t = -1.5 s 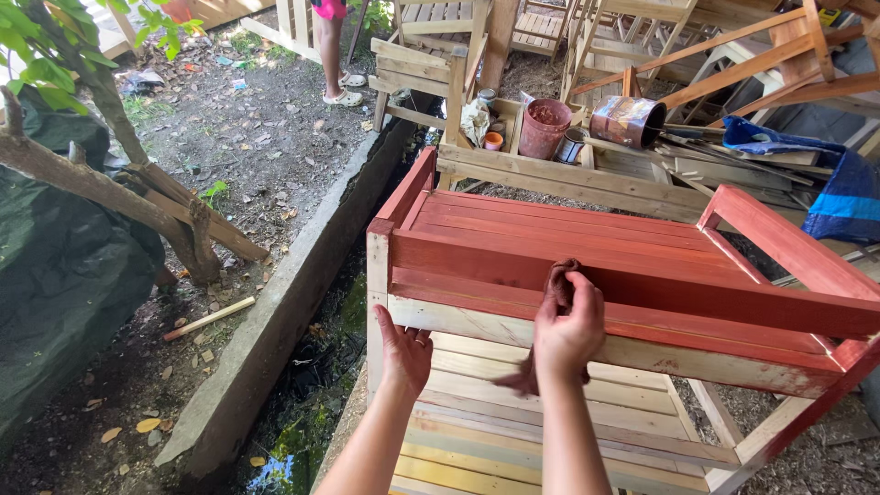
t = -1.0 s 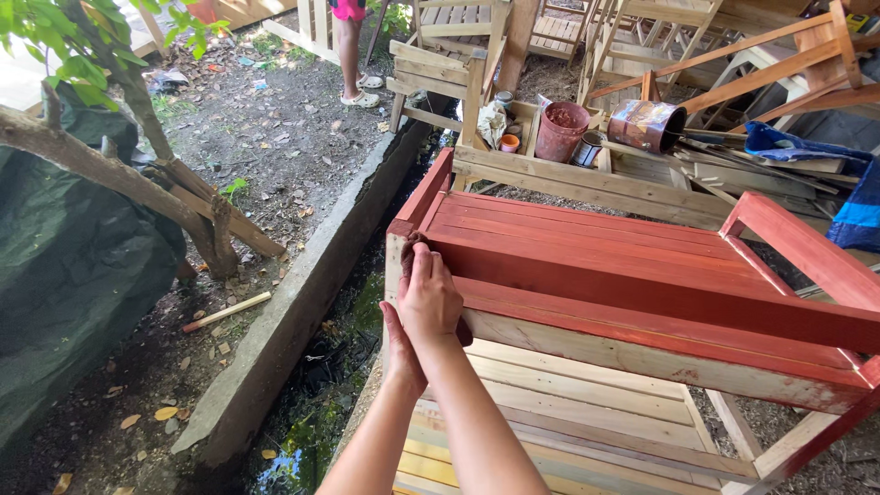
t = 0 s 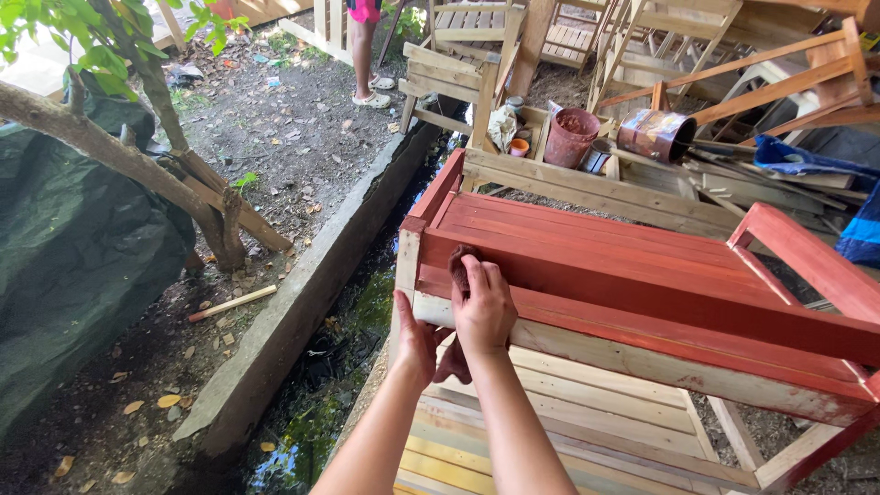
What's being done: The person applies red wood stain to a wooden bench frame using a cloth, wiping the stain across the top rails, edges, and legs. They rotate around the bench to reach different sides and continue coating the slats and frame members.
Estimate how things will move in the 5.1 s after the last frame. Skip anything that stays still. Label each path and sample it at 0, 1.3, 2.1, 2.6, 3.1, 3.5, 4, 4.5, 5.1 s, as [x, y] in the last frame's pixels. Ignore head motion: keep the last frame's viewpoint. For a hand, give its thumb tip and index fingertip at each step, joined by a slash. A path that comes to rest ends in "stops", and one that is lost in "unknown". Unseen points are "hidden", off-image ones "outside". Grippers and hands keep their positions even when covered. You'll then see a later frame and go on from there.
red-brown stained cloth: [459, 296] [454, 320] [568, 351] [644, 367] [687, 376] [697, 377] [724, 385] [700, 368] [709, 371]
left hand: [395, 299]/[440, 297] [386, 278]/[427, 287] [510, 350]/[480, 319] [569, 385]/[568, 330] [589, 372]/[599, 330] [590, 379]/[598, 335] [583, 355]/[594, 326] [579, 362]/[594, 330] [577, 370]/[595, 338]
right hand: [455, 277]/[462, 257] [461, 254]/[452, 230] [585, 290]/[576, 264] [666, 304]/[658, 276] [734, 319]/[734, 287] [730, 323]/[741, 286] [760, 363]/[799, 337] [732, 338]/[768, 316] [733, 316]/[760, 312]

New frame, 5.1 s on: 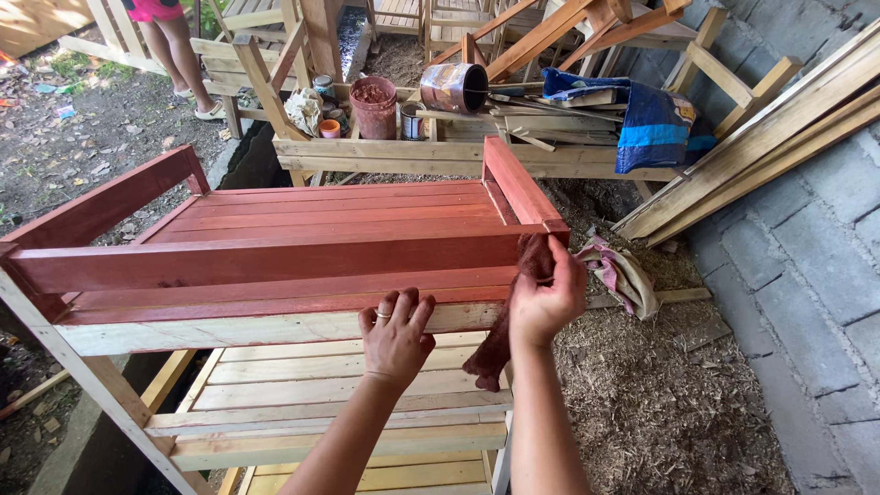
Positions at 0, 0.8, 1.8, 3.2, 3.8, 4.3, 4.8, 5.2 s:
red-brown stained cloth: [516, 302] [507, 315] [507, 318] [470, 306] [472, 311] [528, 334] [531, 336] [514, 329]
left hand: [424, 335]/[429, 300] [427, 338]/[429, 298] [425, 335]/[426, 292] [424, 325]/[429, 286] [426, 326]/[429, 286] [426, 327]/[427, 290] [298, 333]/[305, 335] [269, 308]/[290, 301]
right hand: [526, 245]/[540, 236] [520, 272]/[535, 260] [512, 275]/[523, 263] [468, 245]/[474, 234] [489, 252]/[496, 237] [549, 300]/[568, 297] [553, 304]/[568, 301] [538, 291]/[548, 294]

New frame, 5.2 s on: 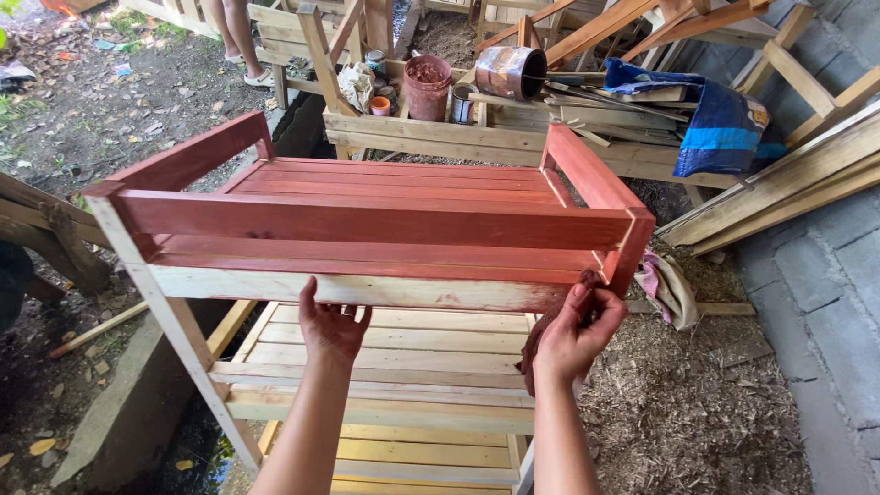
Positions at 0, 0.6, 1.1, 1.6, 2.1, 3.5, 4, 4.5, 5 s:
red-brown stained cloth: [553, 327] [472, 271] [403, 217] [410, 291] [403, 290] [428, 290] [424, 296] [423, 309] [517, 324]
left hand: [312, 281]/[330, 276] [382, 258]/[399, 262] [376, 249]/[421, 245] [367, 256]/[399, 244] [371, 255]/[399, 243] [396, 255]/[421, 255] [395, 255]/[432, 266] [426, 270]/[414, 259] [415, 290]/[398, 268]
right hand: [582, 292]/[592, 296] [548, 193]/[546, 182] [422, 83]/[423, 78] [479, 277]/[458, 262] [434, 303]/[423, 298] [474, 301]/[472, 299] [450, 280]/[440, 284] [417, 286]/[443, 274] [523, 313]/[553, 308]

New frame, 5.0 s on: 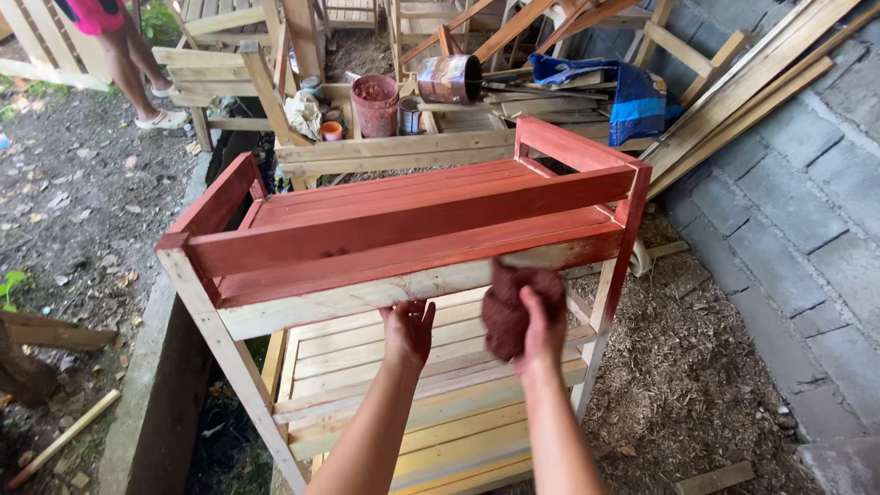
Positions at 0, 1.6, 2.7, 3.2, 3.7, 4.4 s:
red-brown stained cloth: [520, 305] [425, 284] [556, 274] [520, 258] [443, 258] [607, 199]
left hand: [412, 300]/[388, 284] [315, 300]/[357, 283] [314, 287]/[341, 283] [311, 291]/[341, 282] [317, 285]/[343, 290] [316, 298]/[327, 288]
right hand: [527, 293]/[545, 283] [425, 298]/[417, 283] [554, 253]/[567, 252] [511, 261]/[522, 245] [437, 275]/[442, 253] [583, 201]/[604, 193]

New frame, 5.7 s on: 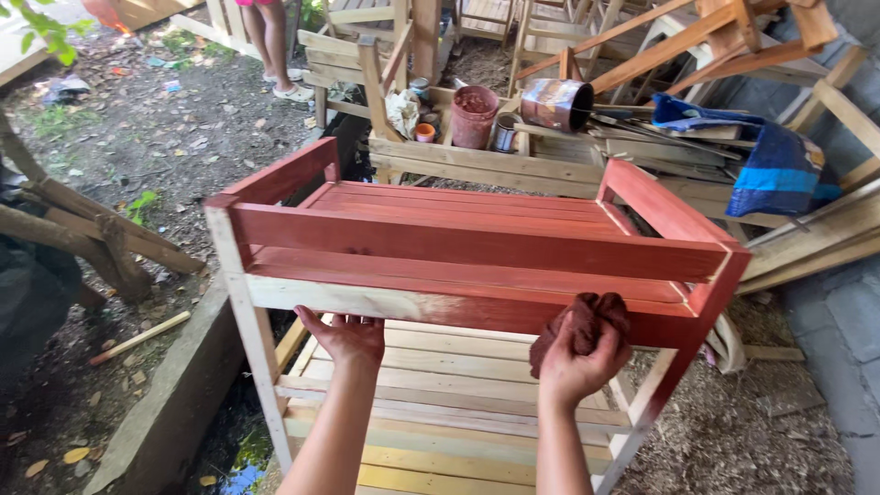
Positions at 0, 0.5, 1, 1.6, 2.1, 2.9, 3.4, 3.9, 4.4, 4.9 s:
red-brown stained cloth: [583, 327] [379, 292] [425, 287] [425, 285] [423, 289] [421, 293] [421, 291] [460, 299] [684, 335] [368, 292]
left hand: [303, 309]/[346, 289] [308, 298]/[363, 283] [359, 277]/[366, 285] [363, 275]/[364, 285] [362, 277]/[362, 290] [360, 279]/[361, 286] [360, 278]/[361, 284] [334, 274]/[354, 284] [321, 271]/[342, 278] [282, 289]/[344, 285]
right hand: [570, 313]/[595, 314] [375, 317]/[384, 293] [419, 317]/[426, 283] [417, 316]/[426, 286] [416, 319]/[424, 290] [413, 323]/[421, 293] [413, 322]/[421, 292] [456, 328]/[463, 299] [673, 323]/[707, 319] [369, 310]/[365, 287]

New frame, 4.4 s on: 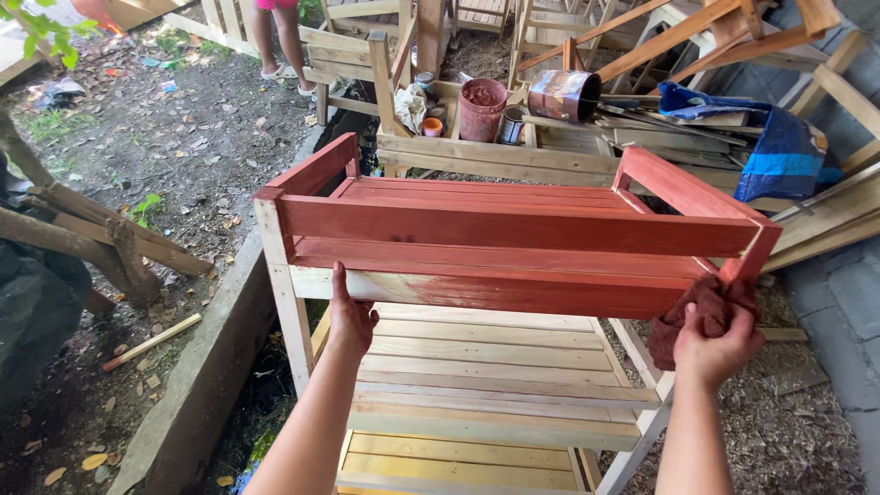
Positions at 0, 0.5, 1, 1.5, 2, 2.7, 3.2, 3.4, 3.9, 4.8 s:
red-brown stained cloth: [696, 316] [388, 284] [564, 312] [421, 289] [536, 302] [471, 296] [454, 294] [522, 307] [379, 292] [467, 306]
left hand: [338, 266]/[357, 273] [301, 285]/[358, 280] [296, 286]/[364, 288] [302, 287]/[372, 282] [295, 298]/[364, 289] [267, 326]/[349, 288] [295, 316]/[373, 297] [307, 317]/[377, 294] [305, 321]/[371, 295] [321, 321]/[383, 300]
right hand: [684, 306]/[718, 300] [389, 302]/[385, 279] [559, 336]/[556, 313] [391, 309]/[410, 291] [534, 325]/[530, 303] [445, 313]/[464, 287] [440, 308]/[434, 288] [502, 318]/[507, 297] [352, 309]/[347, 284] [443, 324]/[432, 306]

